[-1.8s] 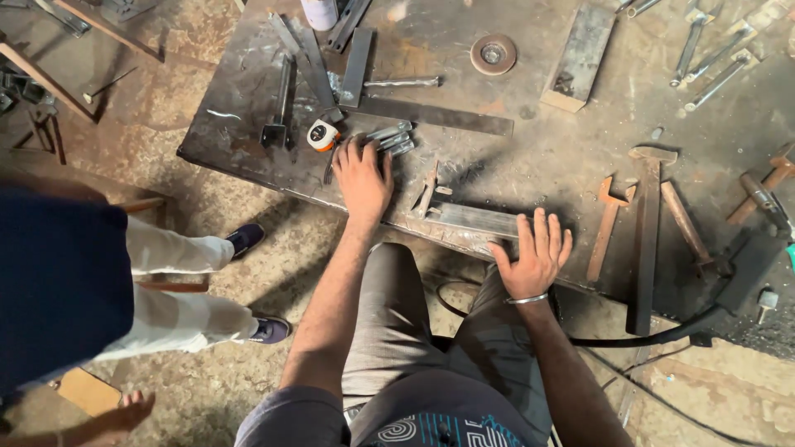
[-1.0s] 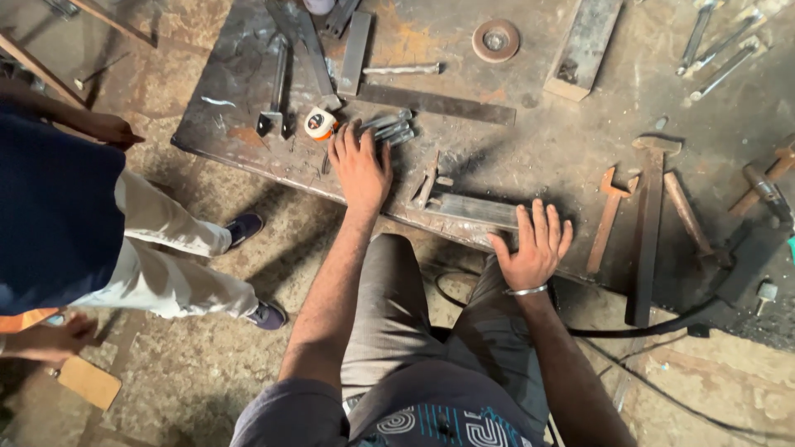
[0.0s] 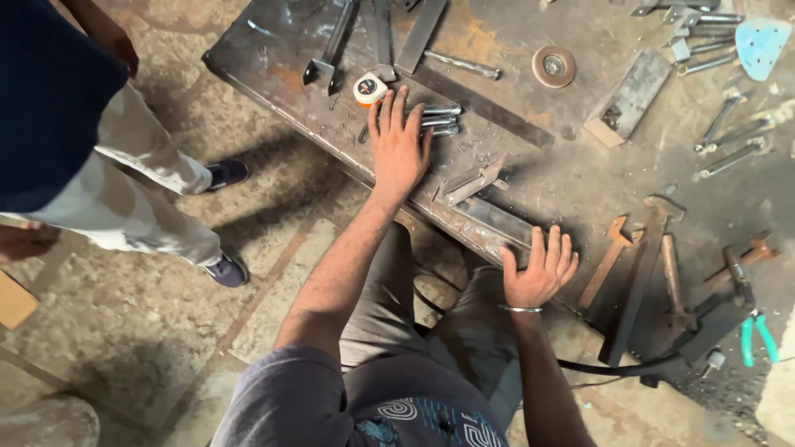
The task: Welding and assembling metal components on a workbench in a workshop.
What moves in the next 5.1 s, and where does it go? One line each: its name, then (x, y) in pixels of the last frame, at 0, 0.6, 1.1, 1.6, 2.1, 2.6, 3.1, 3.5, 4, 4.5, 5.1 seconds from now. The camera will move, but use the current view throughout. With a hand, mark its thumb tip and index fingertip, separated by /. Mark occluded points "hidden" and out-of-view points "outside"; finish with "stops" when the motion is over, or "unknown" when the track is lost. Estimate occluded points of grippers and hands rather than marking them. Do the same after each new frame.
steel tube with round end fitting: (440, 130) (440, 130) (440, 130) (440, 130) (440, 130) (440, 130) (440, 130) (440, 130) (427, 139) (423, 161) (522, 194)
left hand: (428, 130)/(418, 103) (427, 130)/(416, 107) (428, 127)/(418, 106) (429, 126)/(419, 107) (430, 127)/(420, 109) (430, 125)/(420, 107) (428, 126)/(418, 106) (410, 117)/(399, 98) (406, 150)/(402, 136) (439, 207)/(441, 198) (454, 207)/(451, 185)
right hand: (501, 246)/(539, 227) (497, 246)/(537, 227) (498, 246)/(537, 226) (499, 246)/(537, 226) (500, 247)/(538, 227) (498, 245)/(537, 226) (497, 245)/(535, 226) (500, 243)/(539, 226) (501, 244)/(540, 227) (512, 251)/(553, 236) (537, 194)/(548, 183)

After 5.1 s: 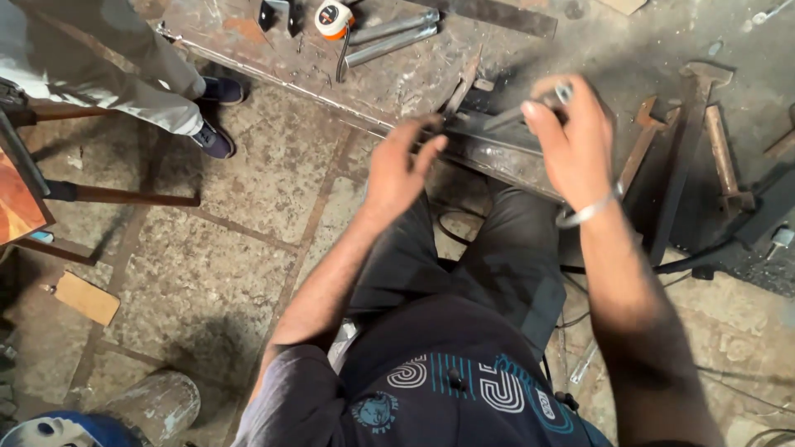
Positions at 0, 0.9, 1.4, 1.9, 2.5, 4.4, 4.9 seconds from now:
steel tube with round end fitting: (524, 110) (482, 60) (477, 65) (456, 94) (438, 100) hidden hidden
left hand: (444, 141)/(438, 117) (504, 77)/(481, 17) (490, 90)/(477, 50) (484, 111)/(465, 90) (470, 123)/(441, 82) unknown
right hand: (534, 105)/(544, 89) (477, 98)/(480, 86) (481, 97)/(482, 96) (526, 229)/(522, 219) (547, 236)/(600, 204) unknown

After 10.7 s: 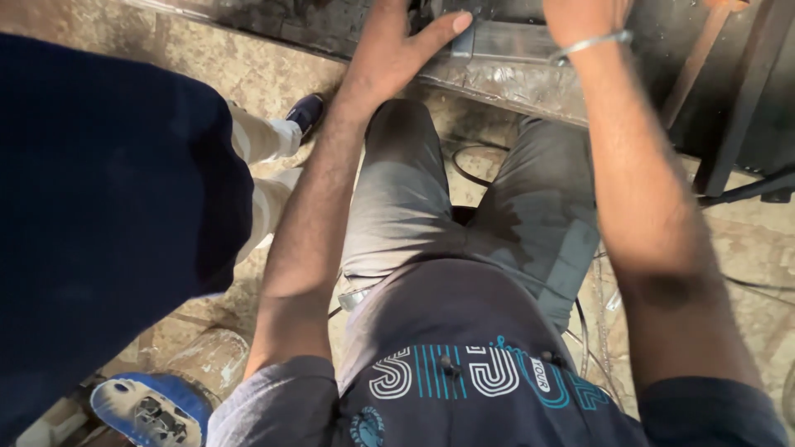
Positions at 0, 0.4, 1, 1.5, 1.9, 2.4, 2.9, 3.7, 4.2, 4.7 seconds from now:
steel tube with round end fitting: hidden hidden (537, 66) (495, 65) outside outside outside outside outside outside
left hand: (462, 24)/outside (418, 45)/(392, 0) (416, 28)/outside (487, 71)/(481, 39) (455, 68)/(450, 59) outside outside (481, 2)/outside outside outside

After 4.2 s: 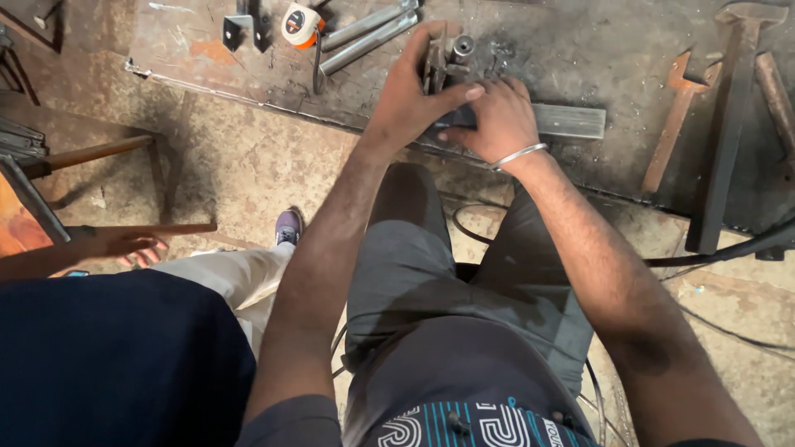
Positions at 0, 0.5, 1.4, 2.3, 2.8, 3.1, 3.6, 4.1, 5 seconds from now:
steel tube with round end fitting: (461, 57) (470, 62) (472, 57) (514, 53) (505, 52) (510, 51) (515, 51) hidden hidden
left hand: (475, 93)/(458, 35) (472, 92)/(448, 36) (488, 75)/(469, 30) (529, 73)/(500, 24) (524, 69)/(496, 39) (519, 72)/(498, 34) (520, 70)/(499, 36) (526, 62)/(500, 50) (526, 65)/(495, 56)
right hand: (445, 138)/(461, 96) (473, 110)/(469, 87) (462, 137)/(483, 91) (488, 113)/(496, 89) (495, 115)/(501, 85) (502, 134)/(524, 98) (481, 128)/(499, 93) (483, 119)/(509, 89) (485, 120)/(504, 89)

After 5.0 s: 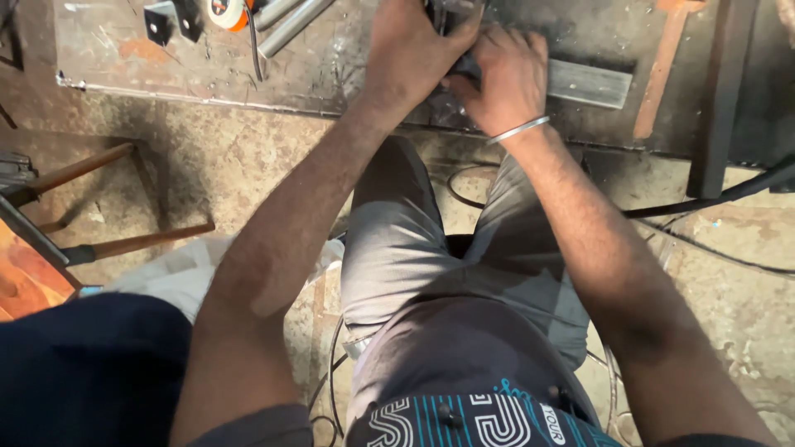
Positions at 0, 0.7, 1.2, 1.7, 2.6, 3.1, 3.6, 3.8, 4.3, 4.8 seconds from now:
steel tube with round end fitting: hidden hidden (456, 0) (464, 15) (478, 10) (479, 5) (476, 14) (473, 15) (471, 15) (464, 16)
welding torch with black handle: hidden hidden hidden outside (512, 173) (502, 172) (510, 172) (508, 172) (507, 172) (577, 175)
left hand: (481, 10)/(446, 5) (475, 19)/outside (473, 26)/outside (463, 37)/outside (467, 41)/outside (468, 41)/outside (472, 39)/outside (470, 41)/(441, 4) (469, 45)/outside (471, 40)/outside
right hand: (450, 82)/(465, 42) (502, 128)/(526, 91) unknown

